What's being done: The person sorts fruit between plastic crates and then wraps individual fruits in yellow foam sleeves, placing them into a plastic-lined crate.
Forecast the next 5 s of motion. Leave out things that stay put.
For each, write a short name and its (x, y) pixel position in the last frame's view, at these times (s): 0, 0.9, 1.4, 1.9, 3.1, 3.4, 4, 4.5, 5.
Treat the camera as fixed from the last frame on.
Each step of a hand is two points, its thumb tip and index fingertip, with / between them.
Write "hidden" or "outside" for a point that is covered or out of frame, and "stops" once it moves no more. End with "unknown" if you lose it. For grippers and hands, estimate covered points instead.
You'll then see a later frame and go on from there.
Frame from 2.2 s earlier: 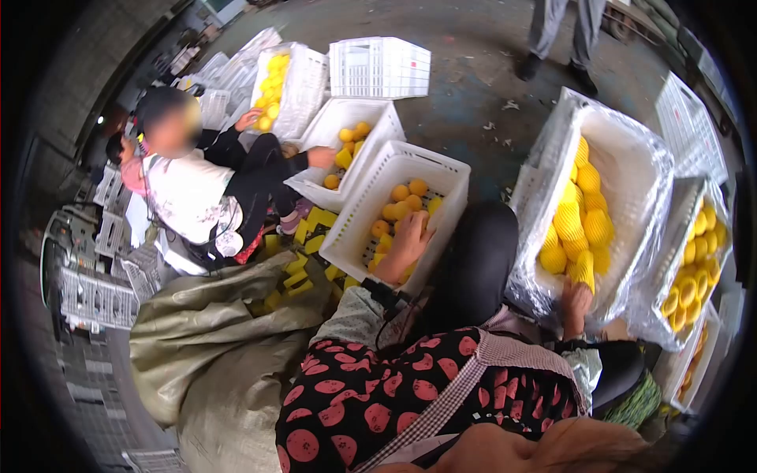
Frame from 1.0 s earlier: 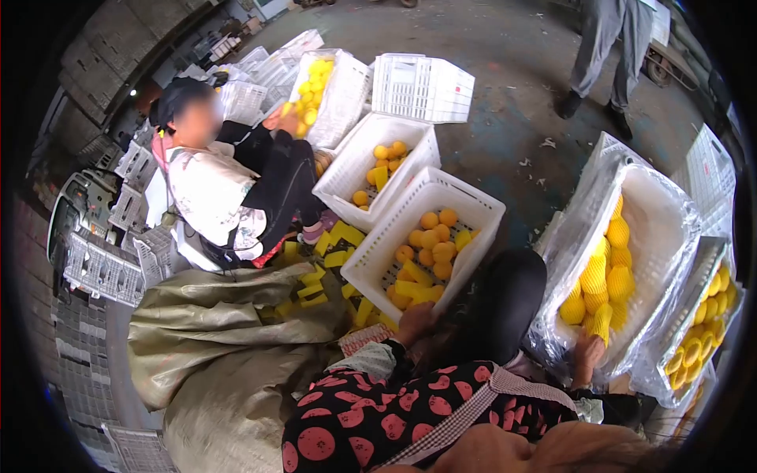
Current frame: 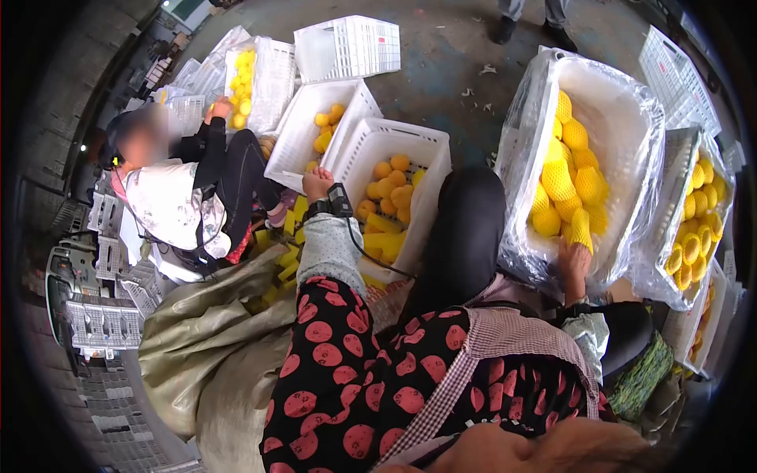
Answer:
yellow foam sleeve: (580, 229) (586, 205) (576, 216) (582, 236) (580, 241) stops
round yellow-orange fruit: hidden hidden hidden hidden hidden hidden (370, 197) (381, 182) (385, 187)
left hand: (316, 168)/(316, 171) (186, 381)/(181, 391) (194, 412)/(194, 420) (302, 208)/(302, 204) (428, 168)/(427, 160) (431, 173)/(429, 172) (368, 186)/(372, 184) (398, 189)/(395, 175) (381, 218)/(374, 211)
right hand: (562, 240)/(573, 250) (551, 231)/(566, 240) (551, 228)/(562, 237) (558, 251)/(570, 256) (571, 259)/(572, 251) stops

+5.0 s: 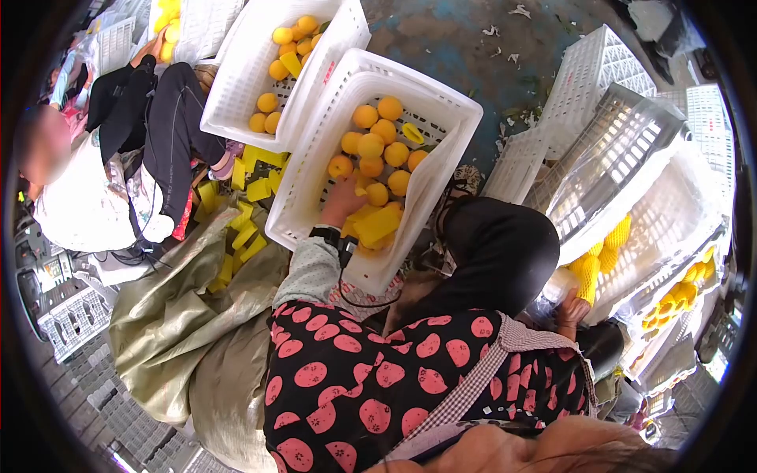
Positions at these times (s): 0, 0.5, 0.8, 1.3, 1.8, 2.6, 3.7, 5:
yellow foam sleeve: (585, 278) (587, 278) (587, 272) (586, 283) (564, 319) (586, 275) (624, 208) (625, 206)
round yellow-orange fruit: (341, 168) (342, 168) (357, 172) (583, 330) (581, 341) (597, 291) (628, 215) (625, 206)
left hand: (365, 193)/(355, 180) (384, 179)/(371, 161) (361, 189)/(361, 156) (563, 362)/(614, 333) (590, 347)/(599, 324) (598, 307)/(597, 279) (407, 229)/(399, 216) (377, 271)/(371, 272)
right hand: (571, 293)/(575, 285) (572, 292)/(576, 284) (568, 286)/(575, 284) (579, 333)/(571, 340) (598, 364)/(589, 332) (595, 349)/(626, 309) (621, 254)/(649, 241) (591, 269)/(599, 261)

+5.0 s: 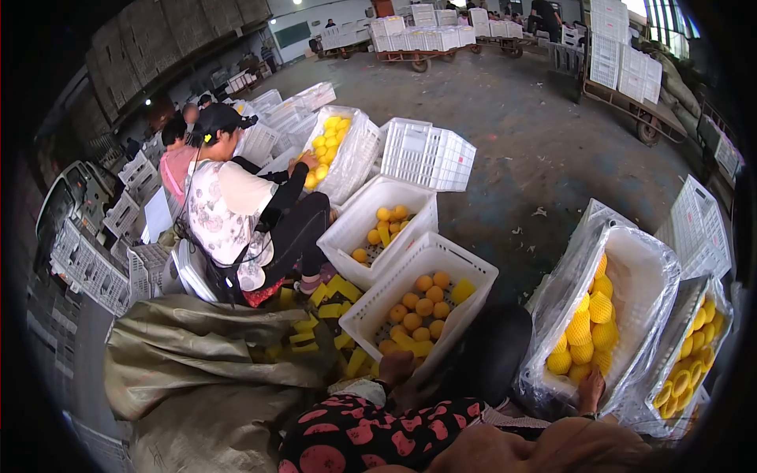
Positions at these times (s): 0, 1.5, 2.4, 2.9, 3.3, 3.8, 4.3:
right hand: (589, 375)/(596, 367) (589, 370)/(593, 365) (581, 372)/(586, 375) (578, 374)/(584, 379) stops

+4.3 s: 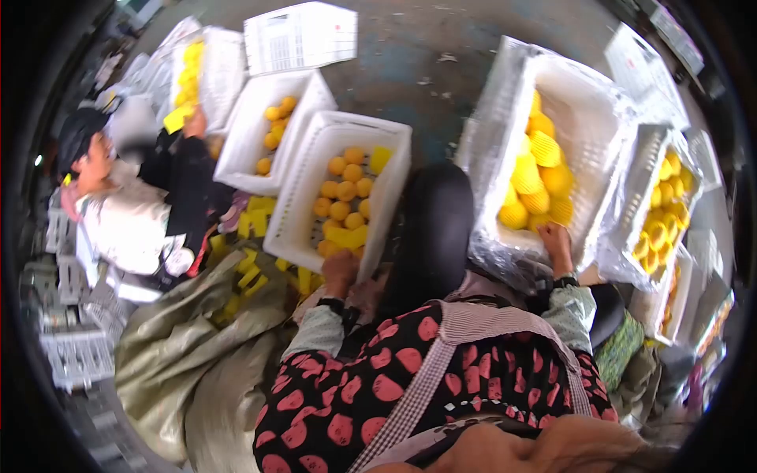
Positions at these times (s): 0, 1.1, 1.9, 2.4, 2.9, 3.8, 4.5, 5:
yellow foam sleeve: (352, 238) (350, 222) (345, 237) (345, 237) (346, 237) (347, 237) (430, 193) (530, 243)
left hand: (352, 256)/(348, 260) (347, 237)/(342, 235) (343, 252)/(334, 241) (342, 252)/(334, 243) (342, 251)/(335, 242) (344, 252)/(335, 245) (441, 216)/(436, 189) (540, 241)/(538, 203)
right hand: (538, 226)/(546, 232) (540, 227)/(549, 234) (540, 227)/(549, 234) (540, 227)/(549, 234) (539, 225)/(550, 235) (539, 225)/(548, 233) (542, 223)/(548, 225) (540, 243)/(544, 204)

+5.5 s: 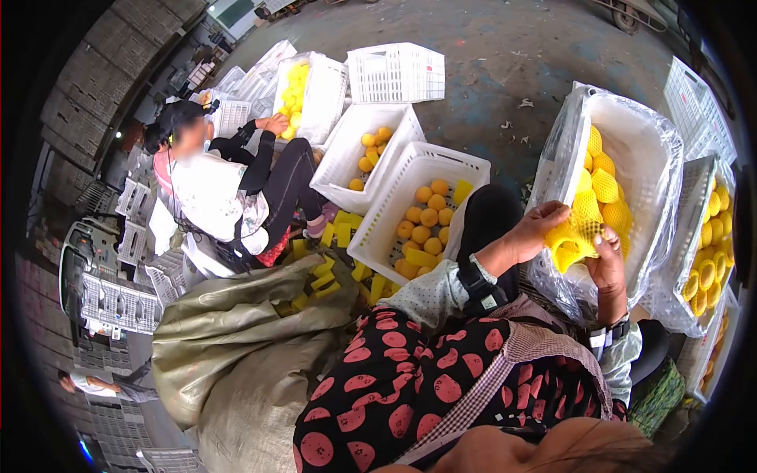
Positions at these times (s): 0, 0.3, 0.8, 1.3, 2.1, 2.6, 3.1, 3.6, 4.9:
yellow foam sleeve: (574, 236) (542, 266) (606, 244) (609, 250) (605, 241) (606, 244) (605, 249) (608, 253) (604, 245)
yellow foam sleeve: (421, 258) (421, 258) (421, 258) (421, 258) (418, 231) (393, 241) stops
left hand: (570, 212)/(575, 216) (554, 211)/(556, 202) (418, 260)/(414, 259) (422, 275)/(418, 262) (412, 239)/(408, 237) (412, 245)/(408, 242) (419, 245)/(415, 244) (422, 238)/(413, 230) (433, 252)/(426, 230)
right hand: (588, 240)/(579, 229) (569, 256)/(556, 240) (583, 256)/(597, 261) (589, 264)/(604, 261) (586, 254)/(602, 245) (587, 255)/(602, 245) (588, 260)/(598, 255) (589, 267)/(599, 261) (586, 259)/(594, 263)

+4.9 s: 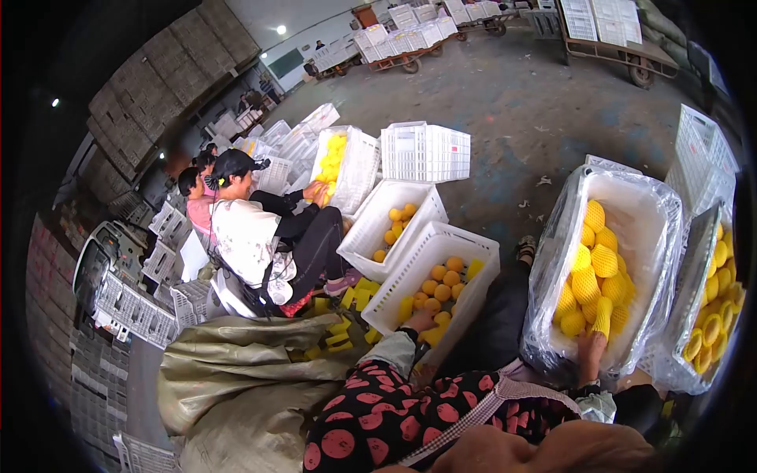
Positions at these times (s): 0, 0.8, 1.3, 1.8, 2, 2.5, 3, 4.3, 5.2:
left hand: (439, 323)/(435, 303) (458, 441)/(486, 370) (434, 447)/(469, 409) (487, 411)/(461, 364) (360, 284)/(438, 272) (333, 306)/(409, 281) (435, 307)/(429, 310) (422, 332)/(419, 334) (422, 332)/(419, 334)

